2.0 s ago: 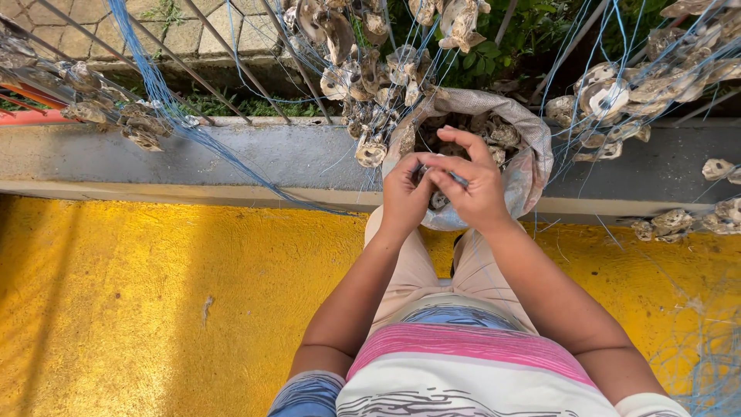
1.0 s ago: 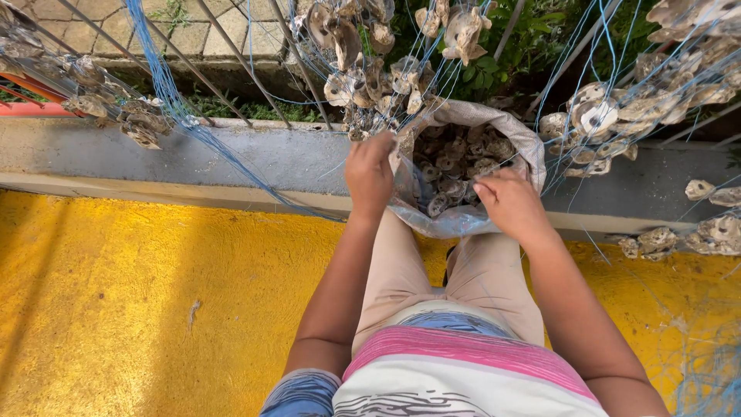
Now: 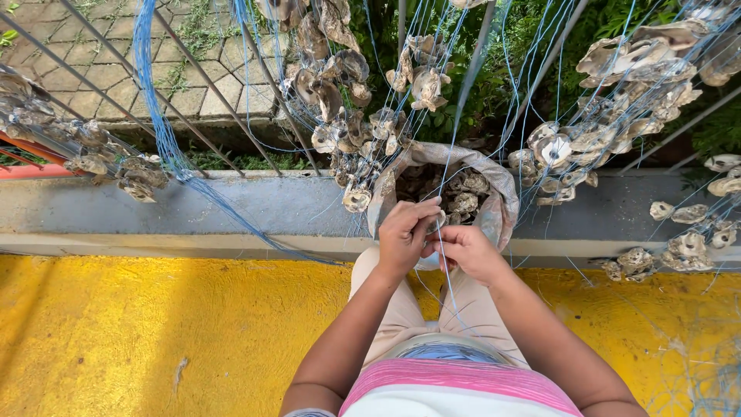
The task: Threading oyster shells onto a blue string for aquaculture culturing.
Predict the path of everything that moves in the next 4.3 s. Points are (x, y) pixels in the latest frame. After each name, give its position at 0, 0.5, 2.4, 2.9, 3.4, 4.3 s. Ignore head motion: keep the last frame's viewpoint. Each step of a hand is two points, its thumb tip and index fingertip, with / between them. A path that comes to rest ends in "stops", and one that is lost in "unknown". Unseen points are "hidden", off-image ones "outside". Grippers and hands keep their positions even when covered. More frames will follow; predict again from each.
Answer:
oyster shell: (437, 220) (442, 205) outside hidden hidden hidden
blue string: (441, 243) (438, 251) outside outside outside outside
left hand: (433, 215)/(436, 208) (431, 203)/(439, 192) outside unknown
right hand: (434, 248)/(426, 249) (441, 272)/(437, 271) outside unknown

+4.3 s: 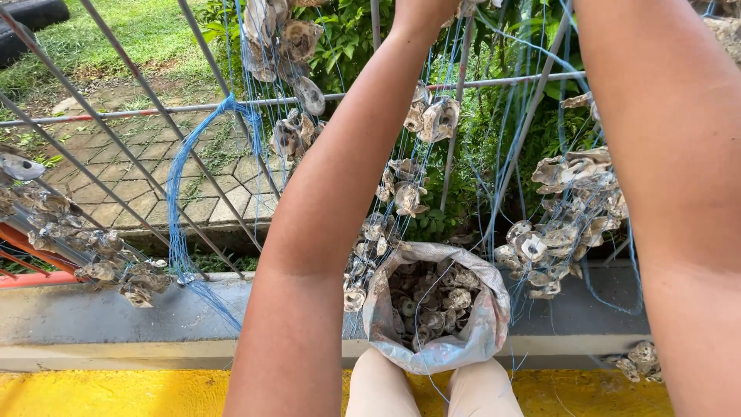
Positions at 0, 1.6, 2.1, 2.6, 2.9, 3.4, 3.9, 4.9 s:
blue string: (533, 49) (454, 195) (432, 221) (403, 300) (397, 306) (423, 295) (406, 323) (453, 295)
right hand: (504, 51)/(506, 42) (446, 279)/(407, 260) (440, 281)/(433, 276) (431, 289)/(434, 287) (431, 298)/(437, 300) (438, 294)/(439, 294) (498, 295)/(484, 292) (466, 300)/(462, 292)

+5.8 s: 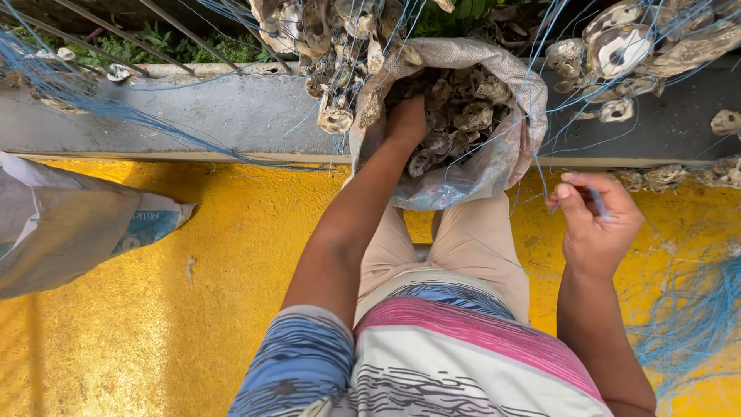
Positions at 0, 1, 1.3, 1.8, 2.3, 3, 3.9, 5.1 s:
oyster shell: hidden (429, 168) (437, 173) (431, 188) (384, 139) (441, 195) (469, 187) (487, 33)
blue string: (553, 202) (484, 175) (472, 176) (437, 206) (444, 225) (450, 202) (465, 224) (507, 61)
left hand: (420, 117)/(421, 111) (427, 164)/(441, 143) (436, 166)/(449, 145) (444, 183)/(443, 175) (386, 138)/(384, 131) (445, 185)/(449, 176) (475, 179)/(479, 170) (487, 22)/outside
right hand: (563, 187)/(576, 178) (516, 184)/(524, 189) (495, 179)/(498, 176) (444, 199)/(441, 184) (520, 248)/(510, 260) (442, 214)/(435, 210) (441, 246)/(436, 223) (481, 97)/(468, 57)

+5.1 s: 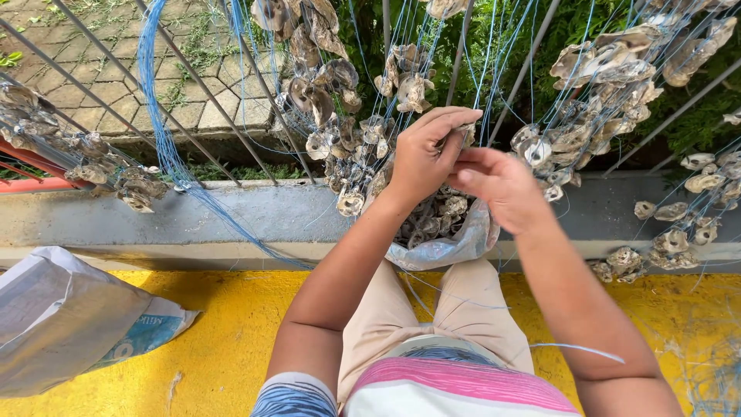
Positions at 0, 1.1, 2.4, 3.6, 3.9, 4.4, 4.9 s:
oyster shell: (460, 136) (456, 38) (477, 13) (456, 7) outside outside (470, 28)
blue string: (475, 156) (507, 14) outside (482, 46) (474, 100) (504, 50) (476, 51)
left hand: (459, 132)/(476, 112) (460, 22)/(469, 2) outside outside outside outside outside
right hand: (462, 175)/(452, 156) outside outside (539, 22)/(535, 24) (491, 195)/(487, 190) (552, 42)/(551, 21) (474, 69)/(470, 65)

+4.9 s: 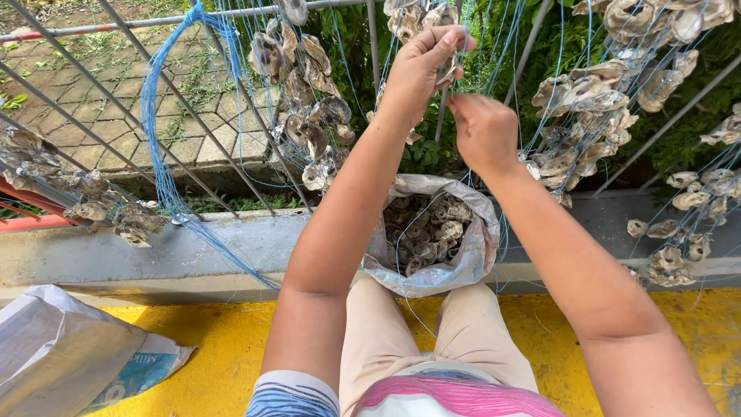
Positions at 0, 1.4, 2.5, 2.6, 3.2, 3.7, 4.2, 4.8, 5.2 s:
oyster shell: hidden hidden hidden hidden (422, 216) (430, 216) (394, 216) (405, 212) (432, 210)
blue string: (454, 88) (467, 235) (472, 244) (472, 245) (485, 215) (474, 252) (500, 221) (457, 204) (450, 225)
left hand: (452, 33)/(464, 30) (415, 173)/(426, 172) (419, 248)/(420, 248) (420, 246)/(422, 239) (420, 220)/(422, 222) (426, 218)/(430, 216) (388, 220)/(392, 219) (400, 211)/(401, 210) (422, 210)/(420, 198)
right hand: (454, 104)/(450, 101) (453, 179)/(439, 173) (487, 232)/(485, 239) (486, 232)/(483, 239) (492, 220)/(484, 218) (460, 251)/(460, 262) (498, 249)/(529, 259) (464, 198)/(457, 190) (448, 219)/(445, 217)

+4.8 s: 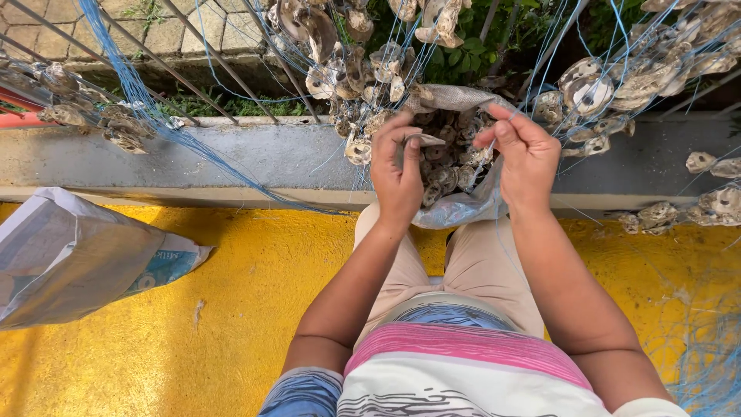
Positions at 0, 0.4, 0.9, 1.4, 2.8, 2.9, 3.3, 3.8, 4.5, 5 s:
oyster shell: (425, 139) (458, 137) (453, 143) (452, 142) (460, 154) (453, 157) (420, 143) (458, 163) (457, 149) (471, 150)
blue string: (492, 130) (478, 155) (480, 136) (477, 144) (472, 145) (466, 155) (481, 236) (472, 188) (454, 213) (466, 176)
left hand: (418, 138)/(420, 136) (447, 137)/(444, 120) (442, 137)/(446, 118) (441, 135)/(448, 117) (454, 149)/(457, 136) (453, 151)/(455, 139) (416, 140)/(417, 131) (455, 159)/(459, 145) (451, 147)/(454, 136) (465, 152)/(469, 142)
right hand: (502, 122)/(494, 110) (476, 148)/(472, 144) (496, 142)/(494, 136) (489, 146)/(486, 140) (475, 167)/(475, 128) (454, 168)/(466, 135) (560, 208)/(542, 225) (475, 200)/(476, 185) (444, 244)/(437, 239) (460, 188)/(453, 187)

